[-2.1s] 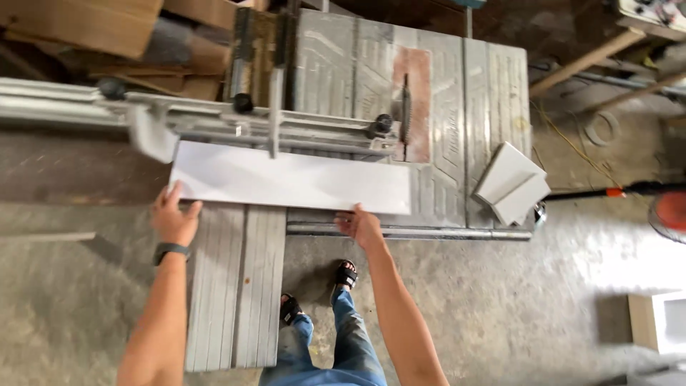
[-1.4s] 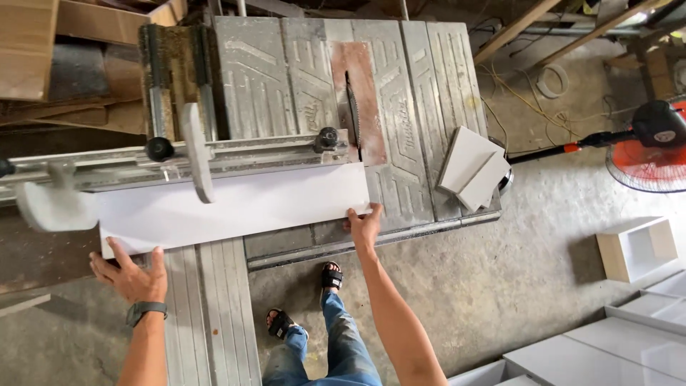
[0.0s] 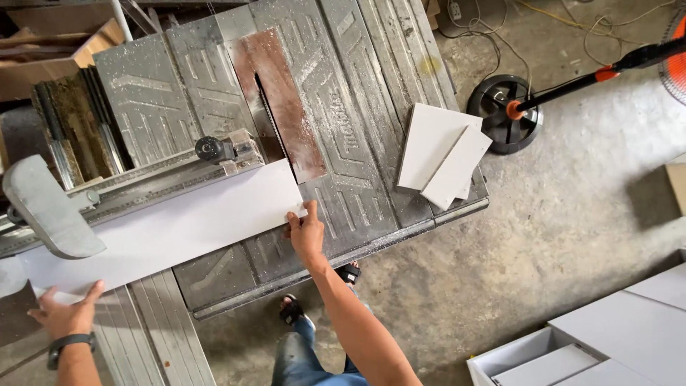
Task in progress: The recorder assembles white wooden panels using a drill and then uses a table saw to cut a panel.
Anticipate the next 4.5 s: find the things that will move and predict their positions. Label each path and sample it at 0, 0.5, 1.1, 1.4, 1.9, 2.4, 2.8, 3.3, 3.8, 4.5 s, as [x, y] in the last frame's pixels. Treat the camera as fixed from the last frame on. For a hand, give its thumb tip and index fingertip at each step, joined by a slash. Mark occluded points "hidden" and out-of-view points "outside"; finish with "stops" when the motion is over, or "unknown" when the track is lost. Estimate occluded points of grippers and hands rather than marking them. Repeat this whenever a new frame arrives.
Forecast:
long white panel: [166, 231] [169, 259] [199, 297] stops
small white hollow panel offcut: [457, 167] [457, 167] [454, 165] [412, 203] [322, 290] [225, 272] [173, 325] [175, 369] [151, 333] [104, 360]
left hand: [99, 283]/[44, 289] [105, 308]/[63, 323] [191, 342]/[157, 333] [304, 330]/[269, 300] [325, 296]/[283, 281] [233, 266]/[171, 271] [153, 317]/[95, 309] [149, 378]/outside [145, 312]/[119, 324] [62, 363]/[79, 352]
right hand: [290, 213]/[300, 206] [304, 235]/[315, 229] [442, 184]/[438, 196] [429, 237]/[439, 239] [338, 277]/[359, 261] [244, 263]/[279, 247] [247, 323]/[230, 283] [216, 343]/[197, 318] [177, 342]/[161, 314] [224, 292]/[217, 283]

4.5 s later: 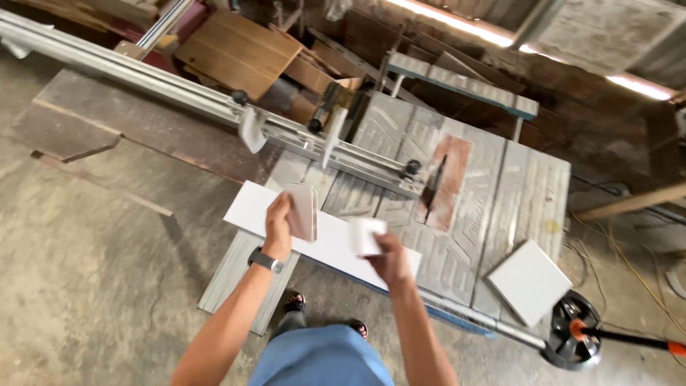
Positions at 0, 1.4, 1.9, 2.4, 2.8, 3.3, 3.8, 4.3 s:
long white panel: [325, 238] [325, 238] [325, 238] [328, 252] [341, 258] [367, 247] [345, 203] [338, 195]
small white hollow panel offcut: [303, 211] [225, 151] [262, 145] [264, 143] [263, 142] [261, 136] stops
left hand: [289, 195]/[294, 198] [238, 186]/[238, 176] [274, 166]/[261, 161] [272, 157]/[253, 158] [275, 151]/[237, 152] [272, 154]/[247, 142] [268, 181]/[260, 170] [261, 178]/[254, 173]
right hand: [380, 233]/[371, 228] [243, 176]/[264, 168] [308, 244]/[318, 240] [348, 270]/[340, 276] [364, 281]/[364, 281] [383, 273]/[385, 272] [366, 232]/[364, 232] [362, 223]/[356, 232]

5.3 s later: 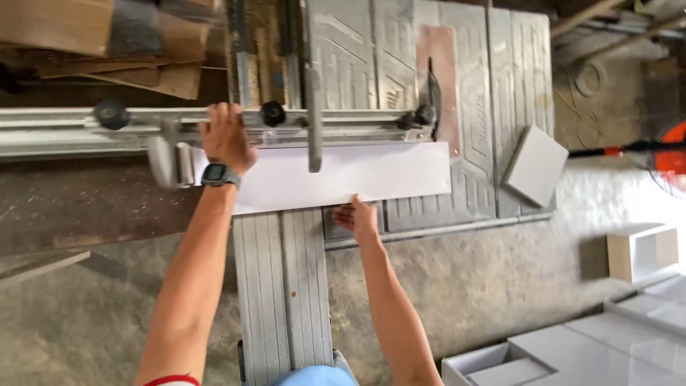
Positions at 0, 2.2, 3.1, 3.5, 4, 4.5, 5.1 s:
long white panel: [334, 176] [313, 172] [334, 198] [327, 198] [327, 189] [327, 181] [325, 172]
aluminium sliding saw carriage with crosscut fence: [266, 129] [266, 129] [266, 129] [266, 129] [266, 129] [248, 136] [250, 121]
left hand: [240, 144]/[235, 111] [236, 174]/[206, 146] [277, 190]/[224, 138] [276, 190]/[225, 135] [271, 184]/[218, 117] [268, 177]/[217, 107] [268, 164]/[217, 95]
right hand: [356, 194]/[345, 206] [321, 214]/[328, 203] [363, 276]/[371, 263] [317, 195]/[346, 180] [315, 182]/[340, 172] [318, 173]/[340, 163] [318, 162]/[340, 152]

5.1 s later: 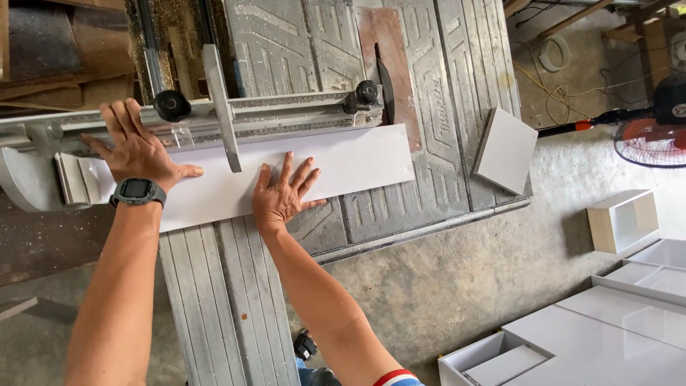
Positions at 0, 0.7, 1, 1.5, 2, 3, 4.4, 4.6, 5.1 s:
long white panel: [273, 175] [270, 149] [269, 137] [260, 114] [241, 73] [242, 30] [497, 313] [548, 340] outside
aluminium sliding saw carriage with crosscut fence: [174, 125] [168, 97] [164, 82] [158, 54] [151, 3] outside hidden hidden hidden
left hand: [206, 174]/[128, 99] [201, 151]/[123, 73] [197, 137]/[119, 54] [193, 112]/[114, 24] [185, 67]/outside [175, 16]/outside [357, 294]/[350, 284] [442, 306]/[431, 300] [661, 310]/[645, 310]
right hand: [265, 165]/[291, 151] [262, 142]/[288, 129] [260, 129]/[285, 117] [254, 104]/[280, 93] [248, 63]/[274, 54] [267, 62]/[274, 70] outside outside/[538, 371] outside

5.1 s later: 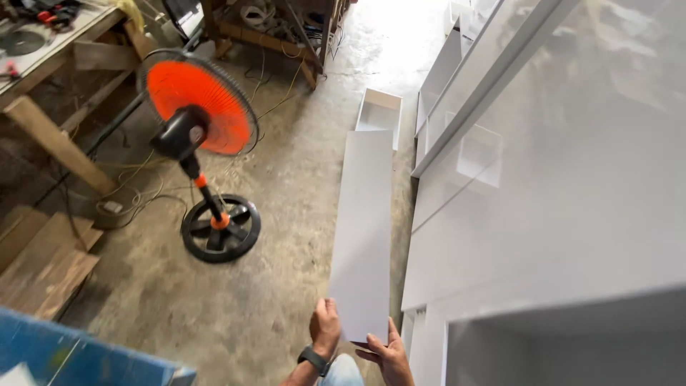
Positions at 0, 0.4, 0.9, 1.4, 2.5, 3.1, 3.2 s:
long white panel: [363, 234] [383, 110] [369, 7] outside outside outside outside
left hand: [330, 299]/[330, 305] [369, 157]/[363, 153] [356, 34]/[354, 33] outside outside outside outside
right hand: [368, 335]/[371, 314] [391, 171]/[389, 164] [378, 48]/[372, 53] outside outside outside outside

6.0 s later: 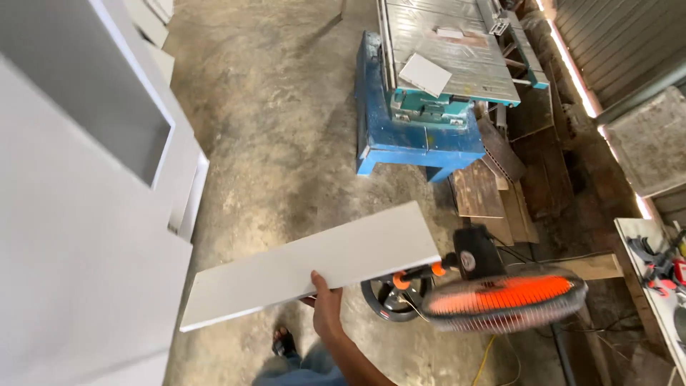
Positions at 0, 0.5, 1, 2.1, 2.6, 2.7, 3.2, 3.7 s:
long white panel: [316, 266] [326, 77] outside hidden hidden hidden outside outside
aluminium sliding saw carriage with crosscut fence: [495, 16] [495, 16] [495, 16] [495, 16] [470, 22] [470, 20] [452, 11] [432, 4]
right hand: [314, 277]/[318, 272] [324, 94]/[323, 96] [350, 5]/[350, 11] unknown

